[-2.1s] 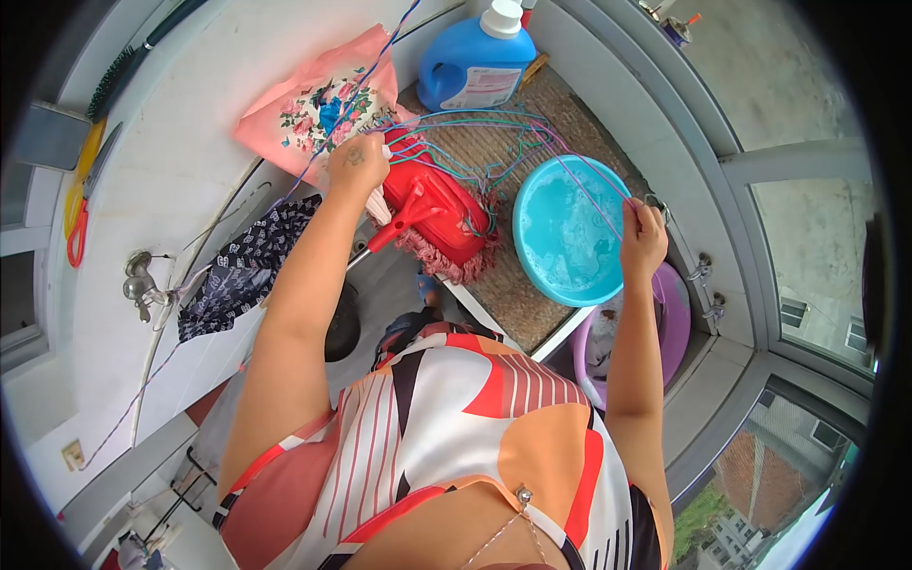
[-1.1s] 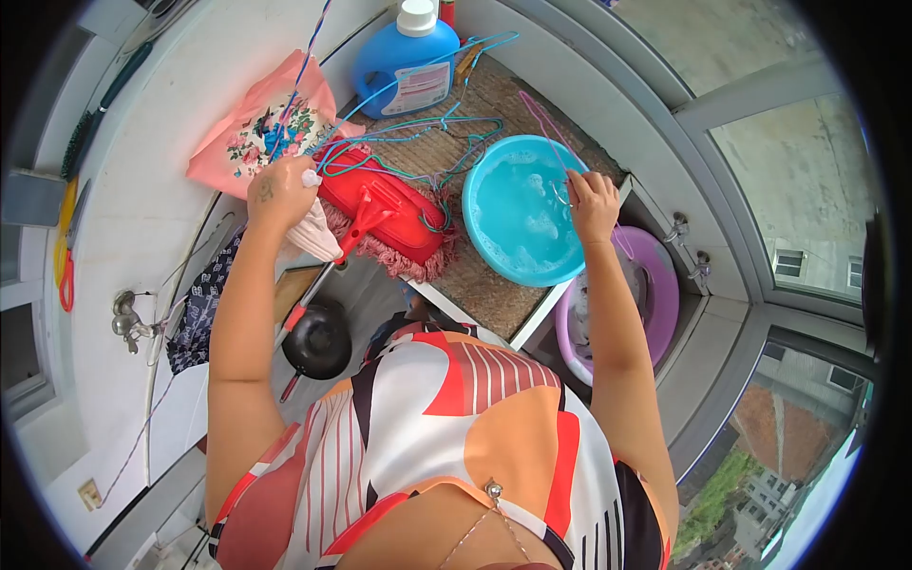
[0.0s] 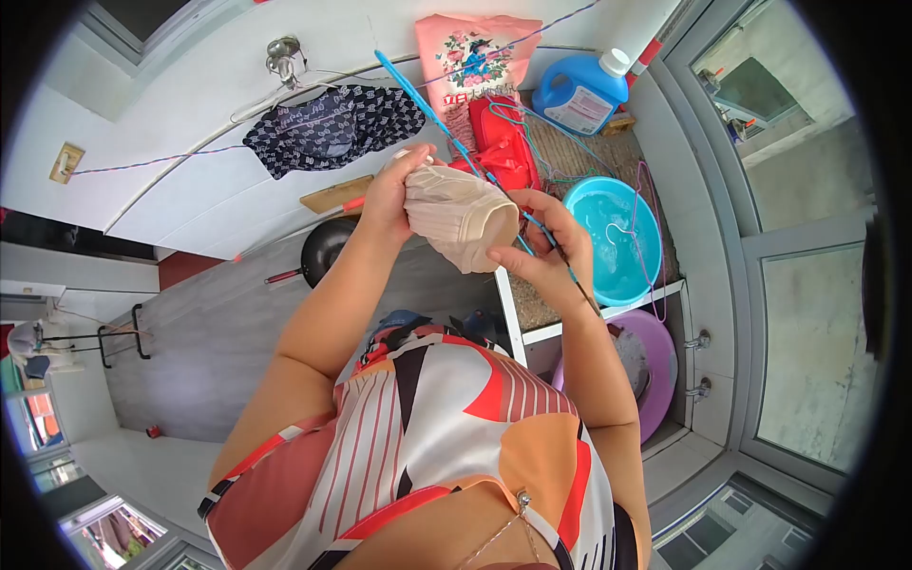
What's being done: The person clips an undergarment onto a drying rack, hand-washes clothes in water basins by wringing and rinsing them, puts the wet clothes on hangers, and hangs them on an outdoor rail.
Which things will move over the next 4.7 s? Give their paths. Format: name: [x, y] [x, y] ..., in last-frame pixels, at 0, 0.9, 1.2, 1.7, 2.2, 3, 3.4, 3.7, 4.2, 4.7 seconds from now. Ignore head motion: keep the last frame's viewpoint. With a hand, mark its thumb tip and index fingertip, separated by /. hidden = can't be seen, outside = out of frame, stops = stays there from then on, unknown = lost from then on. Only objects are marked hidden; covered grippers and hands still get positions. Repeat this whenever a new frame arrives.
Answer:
beige lace bra: [459, 214] [208, 354] [167, 378] [118, 417] [118, 391] [137, 342] [155, 386] [182, 397] [166, 413] [224, 406]
blue wire hanger: [459, 150] [146, 287] [200, 344] [218, 362] [247, 331] [147, 243] [147, 375] [207, 373] [283, 332] [290, 373]
left hand: [421, 147]/[433, 150] [157, 345]/[128, 334] [122, 370]/[122, 358] [67, 380]/[59, 368] [42, 412]/[37, 407] [89, 376]/[85, 378] [150, 392]/[142, 364] [143, 397]/[137, 366] [146, 402]/[161, 390] [205, 402]/[228, 394]
right hand: [503, 236]/[514, 212] [165, 305]/[175, 290] [148, 327]/[165, 309] [181, 347]/[181, 336] [195, 310]/[198, 297] [139, 240]/[150, 214] [177, 376]/[166, 375] [214, 366]/[215, 359] [268, 303]/[274, 308] [271, 331]/[271, 339]

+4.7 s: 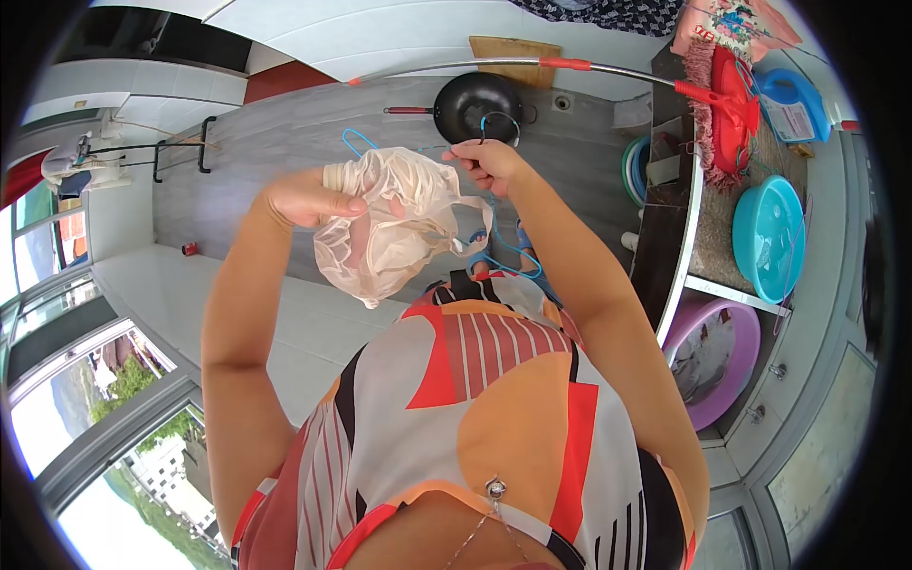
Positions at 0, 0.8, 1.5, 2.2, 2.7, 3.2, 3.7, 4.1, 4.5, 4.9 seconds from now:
beige lace bra: [390, 221] [400, 205] [435, 152] [489, 88] [548, 162] [632, 112] [601, 88] [579, 51] [546, 5] [571, 41]
blue wire hanger: [459, 207] [424, 172] [472, 147] [508, 124] [596, 109] [671, 75] [662, 23] outside outside [640, 11]
left hand: [365, 205]/[398, 204] [424, 206]/[432, 207] [415, 133]/[403, 131] [476, 150]/[462, 148] [534, 92]/[526, 89] [624, 97]/[617, 83] [586, 23]/[583, 9] outside outside [640, 28]/[650, 27]
right hand: [455, 147]/[449, 156] [458, 127]/[442, 140] [448, 122]/[447, 132] [448, 79]/[451, 89] [607, 55]/[595, 66] [721, 37]/[700, 40] outside outside outside outside

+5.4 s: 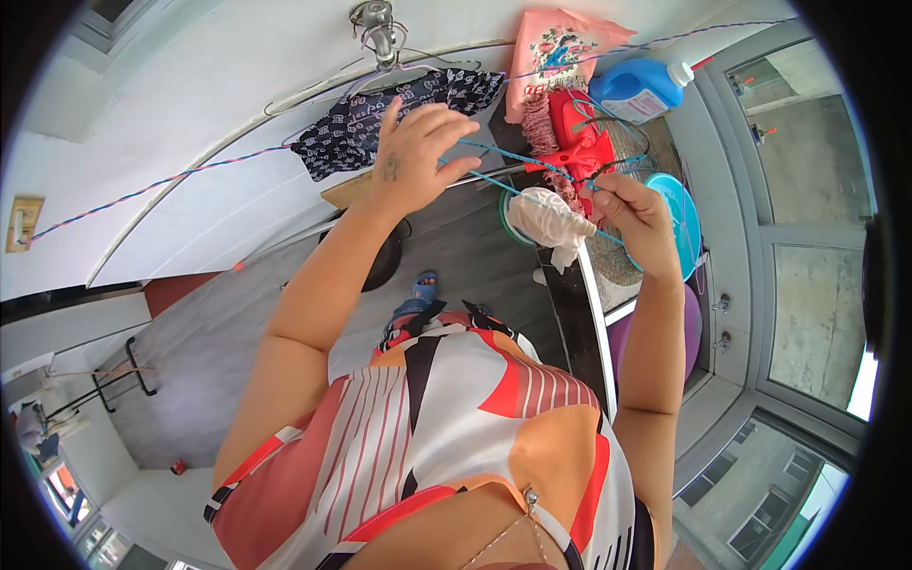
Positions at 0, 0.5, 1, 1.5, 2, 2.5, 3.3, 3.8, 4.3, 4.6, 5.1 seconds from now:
beige lace bra: [549, 222] [416, 172] stops
blue wire hanger: [549, 182] [402, 109] [399, 98] [437, 106] stops
brown garment: hidden hidden hidden [654, 300] [654, 300] [654, 300] [669, 331] [673, 336] [621, 306] [673, 317] [709, 355]
gray garment: [658, 346] [658, 346] [658, 346] [658, 346] [651, 355] [666, 369] [664, 345] stops
left hand: [470, 155]/[473, 126] [328, 130]/[326, 132] [318, 116]/[307, 105] [602, 239]/[607, 236] [661, 314]/[664, 314] [673, 317]/[674, 318] [669, 315]/[655, 320] [689, 332]/[682, 330] [657, 321]/[644, 312] [666, 312]/[650, 312] [703, 335]/[701, 344]
right hand: [598, 196]/[587, 183] [419, 84]/[415, 78] [554, 204]/[556, 191] [640, 376]/[644, 376] [622, 337]/[627, 333] [667, 390]/[670, 380] [672, 335]/[670, 332] [682, 332]/[681, 338] [623, 322]/[630, 312] [672, 335]/[679, 325] [725, 373]/[725, 361]

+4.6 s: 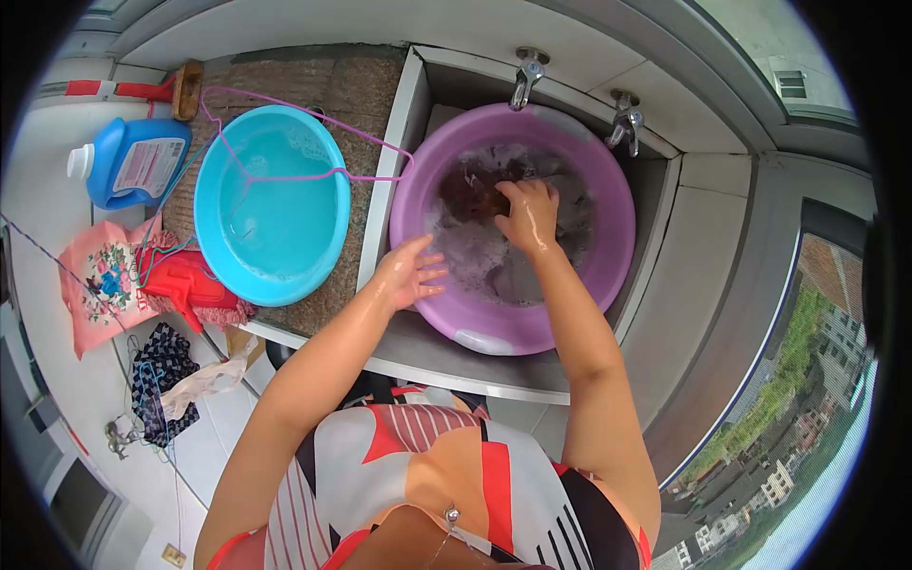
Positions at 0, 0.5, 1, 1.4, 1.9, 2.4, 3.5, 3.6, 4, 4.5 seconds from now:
pink wire hanger: [296, 144] [296, 144] [296, 144] [296, 144] [296, 144] [280, 119] [286, 114] stops
brown garment: [477, 192] [535, 266] [526, 272] [537, 290] [490, 321] [216, 295] [227, 201] [233, 200] [256, 203] [271, 199]
left hand: [429, 233]/[430, 238] [493, 229]/[521, 234] [471, 228]/[518, 247] [536, 310]/[544, 259] [511, 398]/[511, 392] [176, 284]/[174, 274] [231, 187]/[249, 171] [229, 191]/[249, 176] [205, 222]/[215, 213] [247, 231]/[240, 213]
right hand: [504, 217]/[500, 190] [594, 306]/[611, 222] [577, 263]/[583, 252] [570, 254]/[562, 256] [452, 282]/[467, 279] [286, 161]/[284, 152] [188, 256]/[204, 249] [191, 249]/[207, 246] [287, 183]/[296, 162] [267, 176]/[268, 164]

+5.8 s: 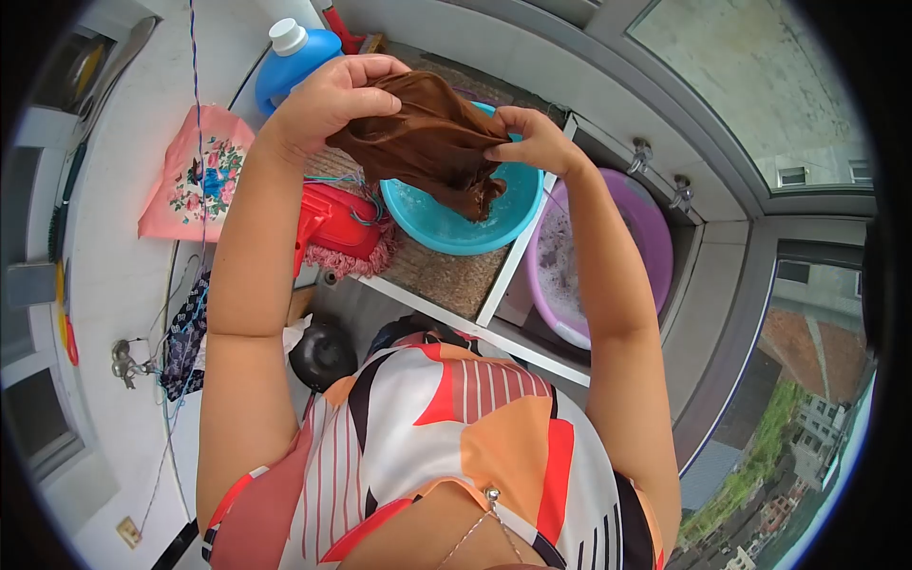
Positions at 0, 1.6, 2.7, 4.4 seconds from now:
brown garment: [425, 138] [460, 189] [482, 98] [476, 63]
left hand: [397, 106]/[419, 90] [368, 166]/[371, 152] unknown
right hand: [491, 157]/[492, 145] [558, 195]/[543, 172] unknown

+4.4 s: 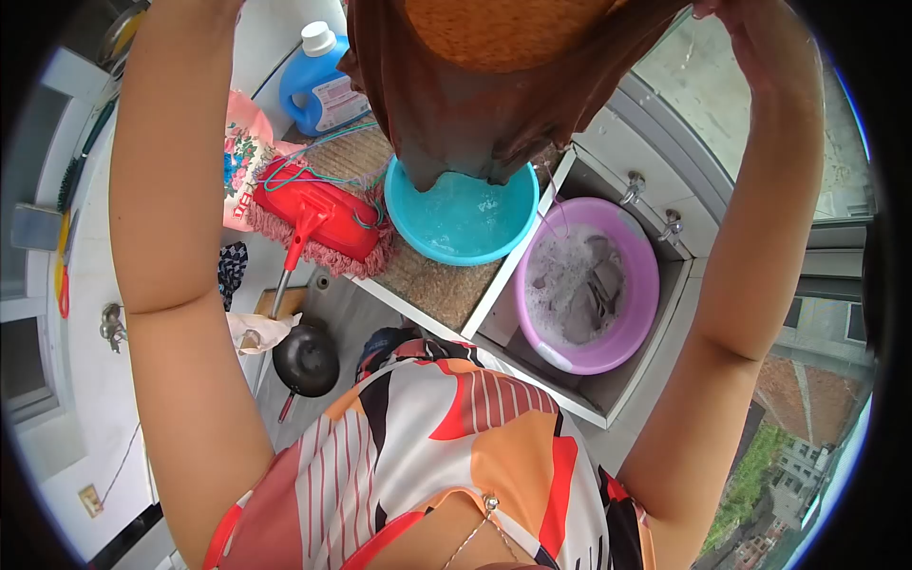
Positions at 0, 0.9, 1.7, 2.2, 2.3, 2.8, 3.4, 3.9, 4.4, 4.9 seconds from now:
brown garment: [484, 78] [460, 175] [499, 93] [455, 105] [450, 106] [467, 198] [469, 173] [452, 151] [486, 180] [472, 166]
left hand: outside [443, 159]/[436, 157] outside unknown
right hand: outside [473, 177]/[477, 178] outside unknown

